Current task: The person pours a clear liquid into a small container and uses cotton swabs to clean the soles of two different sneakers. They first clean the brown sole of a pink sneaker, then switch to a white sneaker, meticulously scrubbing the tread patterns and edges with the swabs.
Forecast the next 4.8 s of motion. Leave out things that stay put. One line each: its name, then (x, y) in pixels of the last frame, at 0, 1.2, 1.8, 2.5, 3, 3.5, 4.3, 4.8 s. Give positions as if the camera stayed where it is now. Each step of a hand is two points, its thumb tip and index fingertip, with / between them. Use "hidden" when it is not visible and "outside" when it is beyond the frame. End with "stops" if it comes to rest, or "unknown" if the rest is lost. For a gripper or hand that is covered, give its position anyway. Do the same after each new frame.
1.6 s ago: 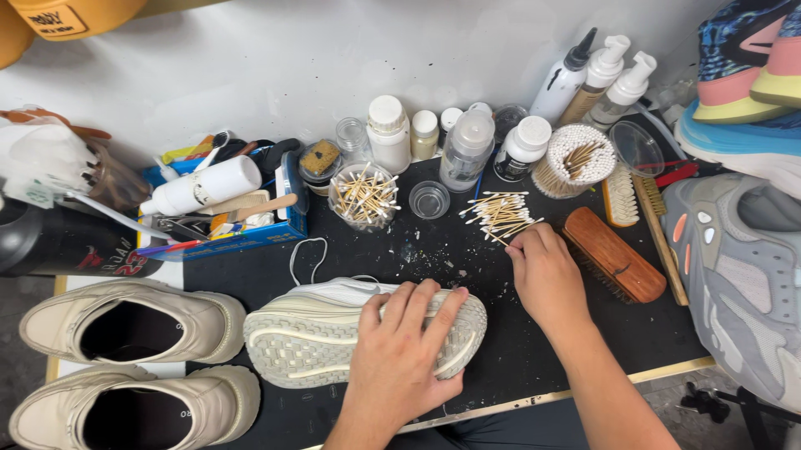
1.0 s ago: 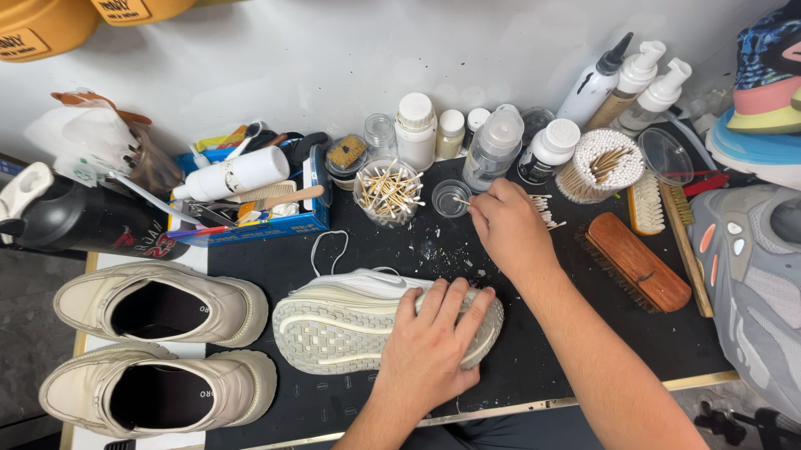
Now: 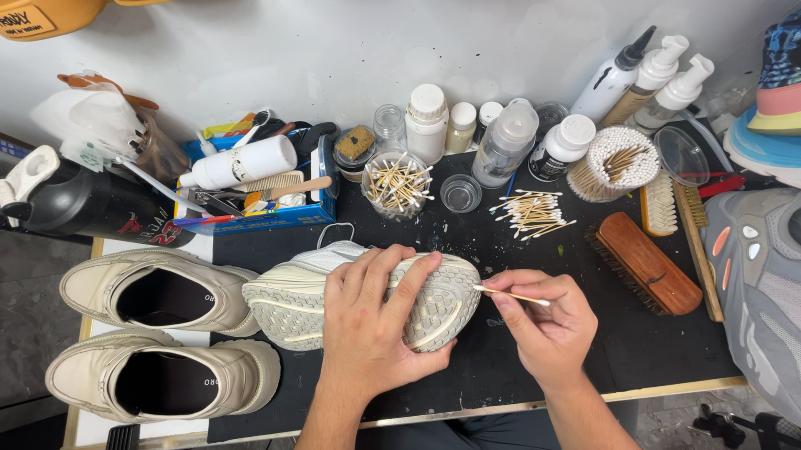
wooden cotton swab: (512, 295) (495, 218) (512, 262) (499, 293) (513, 265) (476, 191) (508, 278) (501, 293)
left hand: (446, 341)/(434, 256) (449, 353)/(448, 280) (448, 350)/(438, 275) (451, 345)/(438, 270) (448, 346)/(434, 270) stops
right hand: (503, 299)/(519, 291) (488, 219)/(493, 219) (509, 262)/(517, 258) (496, 296)/(506, 297) (507, 265)/(514, 265) (467, 195)/(473, 190) (506, 281)/(517, 274) (496, 297)/(508, 292)

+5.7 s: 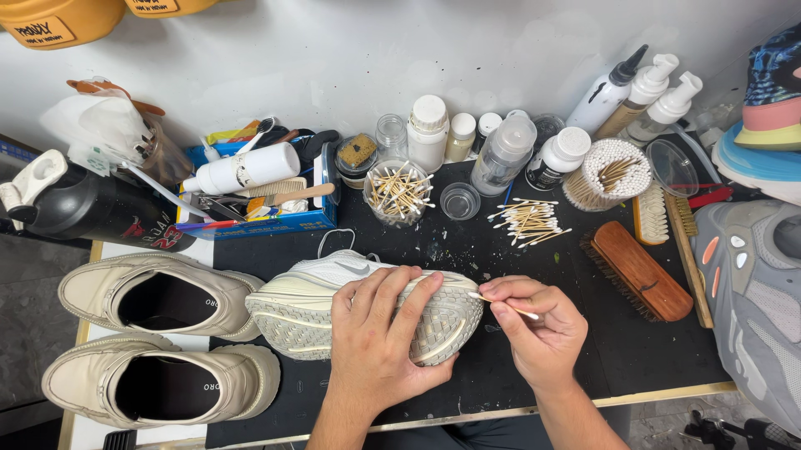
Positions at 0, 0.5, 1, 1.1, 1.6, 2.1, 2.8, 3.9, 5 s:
white sneaker: (364, 310) (365, 310) (365, 310) (366, 310) (370, 308) (370, 307) (368, 307) (381, 296) (384, 290)
wooden cotton swab: (503, 305) (499, 307) (499, 309) (500, 309) (510, 307) (505, 297) (500, 297) (513, 291) (499, 287)
left hand: (448, 353)/(436, 276) (450, 352)/(435, 276) (451, 351)/(436, 277) (451, 350)/(436, 276) (453, 350)/(437, 277) (454, 350)/(438, 278) (454, 350)/(430, 270) (466, 333)/(459, 245) (465, 326)/(469, 246)
right hand: (497, 306)/(510, 307) (490, 307)/(504, 313) (491, 306)/(509, 317) (492, 304)/(510, 316) (503, 306)/(518, 312) (502, 300)/(517, 301) (493, 298)/(509, 295) (510, 295)/(522, 291) (501, 290)/(499, 284)

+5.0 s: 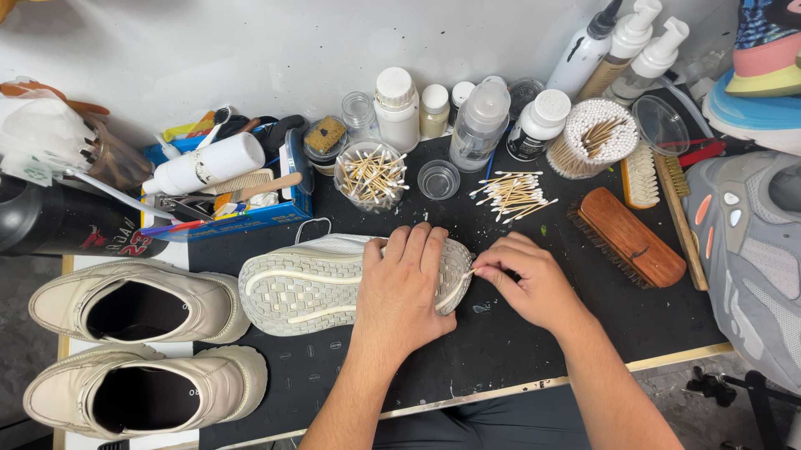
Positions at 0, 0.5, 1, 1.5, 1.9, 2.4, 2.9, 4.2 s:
wooden cotton swab: (478, 270) (472, 282) (470, 288) (468, 289) (478, 280) (473, 280) (474, 275) (453, 263)
left hand: (444, 313)/(440, 230) (445, 312)/(441, 228) (445, 312)/(442, 228) (445, 312)/(441, 229) (448, 312)/(443, 229) (434, 307)/(412, 234) stops
right hand: (480, 273)/(477, 266) (473, 280)/(470, 276) (471, 288)/(469, 281) (471, 292)/(468, 285) (477, 285)/(474, 276) (471, 285)/(468, 279) (472, 280)/(467, 271) (459, 272)/(458, 265)

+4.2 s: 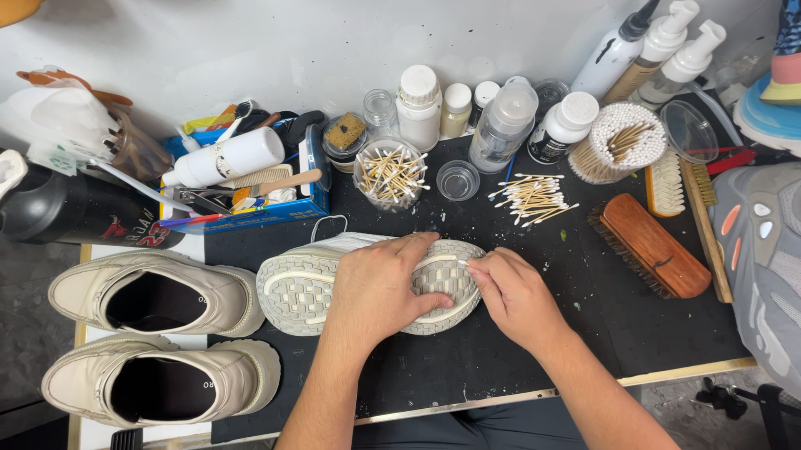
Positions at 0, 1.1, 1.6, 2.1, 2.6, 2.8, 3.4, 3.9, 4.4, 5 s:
wooden cotton swab: (471, 265) (467, 184) (500, 264) (489, 282) (485, 279) (490, 277) (474, 267) (473, 268) (492, 258) (497, 268)
left hand: (452, 310)/(432, 236) (450, 311)/(431, 237) (449, 310)/(428, 235) (453, 310)/(431, 235) (453, 309)/(431, 235) (453, 309)/(431, 235) (450, 309)/(430, 235) (447, 310)/(427, 237) (447, 308)/(426, 237) (453, 270)/(459, 249)
right hand: (476, 275)/(475, 267) (470, 190)/(468, 184) (497, 265)/(496, 265) (492, 288)/(490, 289) (487, 285)/(486, 288) (493, 281)/(491, 280) (479, 275)/(478, 269) (478, 276)/(475, 270) (480, 266)/(488, 273) (453, 279)/(489, 284)

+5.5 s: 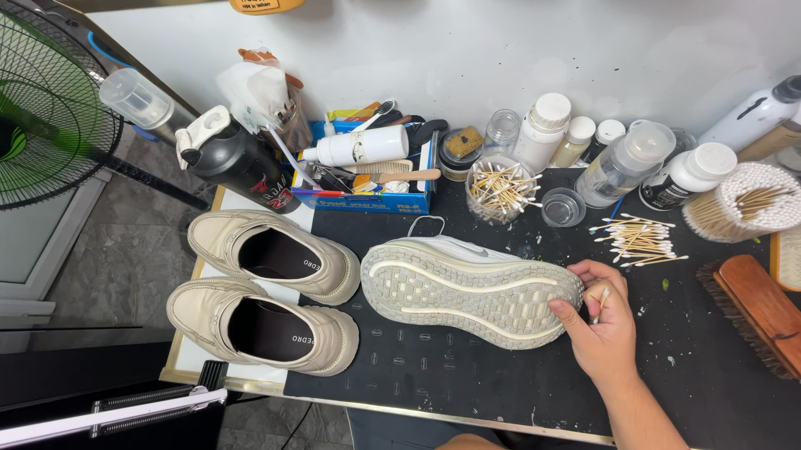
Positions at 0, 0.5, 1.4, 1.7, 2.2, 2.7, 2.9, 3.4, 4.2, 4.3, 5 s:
white sneaker: (471, 292) (475, 293) (479, 291) (479, 290) (469, 292) (467, 292) (469, 291) (470, 291) (459, 302) stops
wooden cotton swab: (601, 300) (610, 305) (580, 324) (583, 302) (586, 277) (545, 177) hidden hidden hidden hidden hidden
wooden cotton swab: hidden hidden hidden hidden hidden hidden hidden (657, 261) (576, 220) (570, 215) (569, 298)
left hand: (554, 290)/(565, 275) (542, 320)/(540, 268) (536, 318)/(522, 260) (535, 320)/(525, 257) (483, 351)/(523, 255) (474, 341)/(517, 256) (478, 338)/(520, 253) (481, 338)/(523, 253) (487, 363)/(504, 259) (492, 369)/(503, 259) (491, 364)/(501, 251)
right hand: (550, 300)/(589, 314) (562, 308)/(597, 316) (580, 333)/(578, 318) (585, 312)/(580, 295) (589, 286)/(593, 273) (543, 192)/(549, 166) (638, 229)/(638, 216) (660, 269)/(664, 259) (585, 227)/(592, 224) (574, 218)/(581, 217) (568, 301)/(566, 296)

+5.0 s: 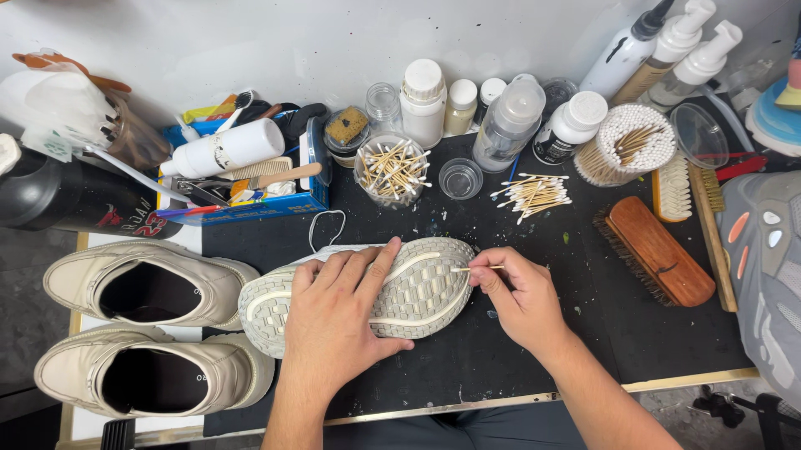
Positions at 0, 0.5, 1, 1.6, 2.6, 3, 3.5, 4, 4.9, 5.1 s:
wooden cotton swab: (478, 267) (467, 263) (465, 263) (464, 265) (482, 240) (468, 183) (461, 264) (456, 261) (437, 267) (434, 266)
right hand: (477, 271)/(475, 266) (461, 269)/(461, 258) (460, 268)/(461, 259) (458, 272)/(458, 260) (477, 241)/(477, 237) (468, 186)/(476, 186) (457, 267)/(451, 261) (450, 268)/(446, 262) (429, 273)/(431, 265) (430, 271)/(431, 264)

